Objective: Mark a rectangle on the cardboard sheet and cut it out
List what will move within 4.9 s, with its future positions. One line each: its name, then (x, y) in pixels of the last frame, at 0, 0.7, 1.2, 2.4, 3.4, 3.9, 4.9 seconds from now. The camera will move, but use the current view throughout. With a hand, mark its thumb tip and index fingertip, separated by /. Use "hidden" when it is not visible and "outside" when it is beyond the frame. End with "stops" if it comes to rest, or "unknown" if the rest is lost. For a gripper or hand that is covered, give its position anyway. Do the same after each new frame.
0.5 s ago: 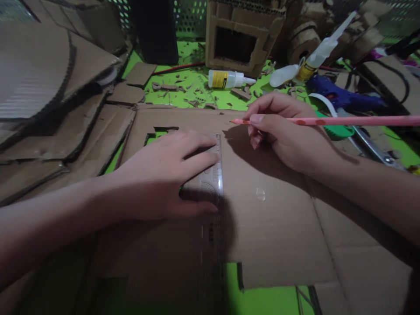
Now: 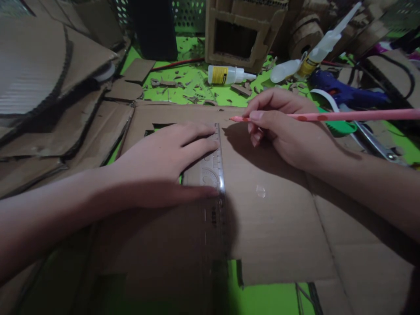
pink pencil: (331, 116) (329, 117) (331, 117) (345, 124) (346, 124) (339, 134) (368, 96)
left hand: (222, 193)/(219, 145) (222, 192)/(220, 143) (219, 187)/(219, 140) (218, 192)/(217, 145) (217, 188)/(217, 144) (216, 189)/(215, 144) (214, 183)/(210, 138)
right hand: (240, 114)/(248, 121) (240, 113)/(247, 121) (240, 112)/(248, 122) (235, 121)/(235, 126) (232, 132)/(233, 143) (235, 156)/(236, 166) (271, 76)/(273, 80)

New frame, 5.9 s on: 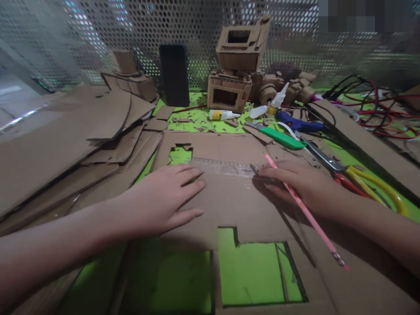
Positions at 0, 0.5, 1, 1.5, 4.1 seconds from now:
pink pencil: (303, 207) (299, 178) (287, 175) (298, 178) (178, 123)
clear plastic ruler: (223, 168) (240, 157) (243, 147) (241, 150) (235, 152)
left hand: (202, 210)/(205, 185) (202, 222)/(219, 194) (233, 184)/(231, 163) (233, 184)/(233, 162) (237, 184)/(237, 166)
right hand: (268, 183)/(256, 179) (273, 164)/(261, 155) (261, 160)/(251, 157) (266, 159)/(255, 155) (191, 114)/(175, 103)

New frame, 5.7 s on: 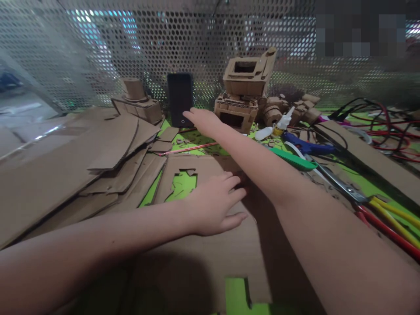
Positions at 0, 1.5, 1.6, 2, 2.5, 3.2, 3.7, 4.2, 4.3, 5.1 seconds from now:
pink pencil: (189, 149) (189, 149) (189, 149) (189, 149) (192, 151) (295, 119) (271, 190) (280, 189) (277, 187) (277, 184)
clear plastic ruler: (244, 178) (244, 178) (244, 178) (244, 178) (244, 178) (244, 178) (255, 178) (254, 176) (253, 173) (249, 170)
right hand: (198, 120)/(184, 117) (199, 122)/(181, 120) (200, 122)/(181, 120) (199, 124)/(181, 120) (197, 147)/(197, 149) (270, 130)/(256, 142) (263, 182)/(251, 183) (267, 179)/(259, 178) (264, 176)/(256, 176) (262, 174)/(254, 175)

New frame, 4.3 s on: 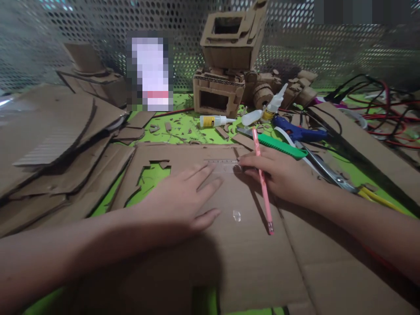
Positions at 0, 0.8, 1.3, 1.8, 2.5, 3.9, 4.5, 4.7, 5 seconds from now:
pink pencil: (262, 179) (263, 175) (279, 149) (301, 137) (283, 156) (289, 160) (311, 144) (243, 129) (254, 114)
green utility knife: (278, 145) (278, 145) (267, 141) (283, 135) (289, 146) stops
right hand: (247, 168)/(239, 168) (245, 166)/(237, 166) (268, 146)/(259, 143) (282, 144)/(280, 139) (268, 161)/(259, 157) (271, 166)/(263, 160) (252, 133)/(244, 136) (202, 119)/(197, 135) (205, 135)/(213, 136)

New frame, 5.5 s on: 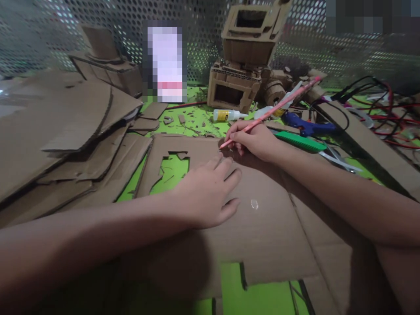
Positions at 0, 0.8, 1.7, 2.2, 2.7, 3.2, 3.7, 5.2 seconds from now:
pink pencil: (270, 112) (282, 102) (286, 94) (321, 225) (326, 281) (315, 270) (307, 263) (314, 261)
clear plastic ruler: (247, 156) (247, 158) (247, 156) (255, 201) (205, 259) (206, 245) (206, 242) (209, 231)
left hand: (236, 199)/(234, 174) (235, 197)/(232, 174) (235, 198)/(232, 173) (227, 203)/(228, 177) (195, 243)/(199, 218) (199, 242)/(204, 216) (194, 242)/(209, 214) (203, 225)/(209, 199)
right hand: (228, 139)/(227, 142) (235, 138)/(237, 143) (235, 120)/(237, 128) (263, 208)/(245, 188) (264, 256)/(240, 238) (269, 251)/(242, 237) (273, 261)/(242, 243) (271, 251)/(244, 237)

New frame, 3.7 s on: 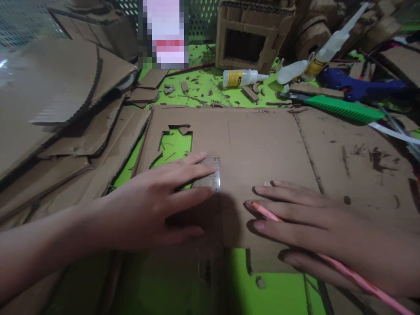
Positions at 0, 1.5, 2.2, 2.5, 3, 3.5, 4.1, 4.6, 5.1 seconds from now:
pink pencil: (331, 261) (343, 262) (371, 81) (367, 85) (364, 87) (362, 86) (358, 89) (362, 93) (373, 100)
clear plastic ruler: (209, 223) (213, 213) (236, 182) stops
left hand: (196, 222)/(212, 195) (206, 206)/(214, 179) (229, 167)/(239, 140) (232, 170)/(241, 143) stops
right hand: (284, 250)/(248, 229) (283, 240)/(251, 223) (258, 110)/(255, 110) (257, 115)/(256, 116) (256, 115)/(255, 118) (256, 113)/(257, 116) (255, 115)/(255, 118) (255, 118)/(254, 121) (257, 122)/(257, 126)

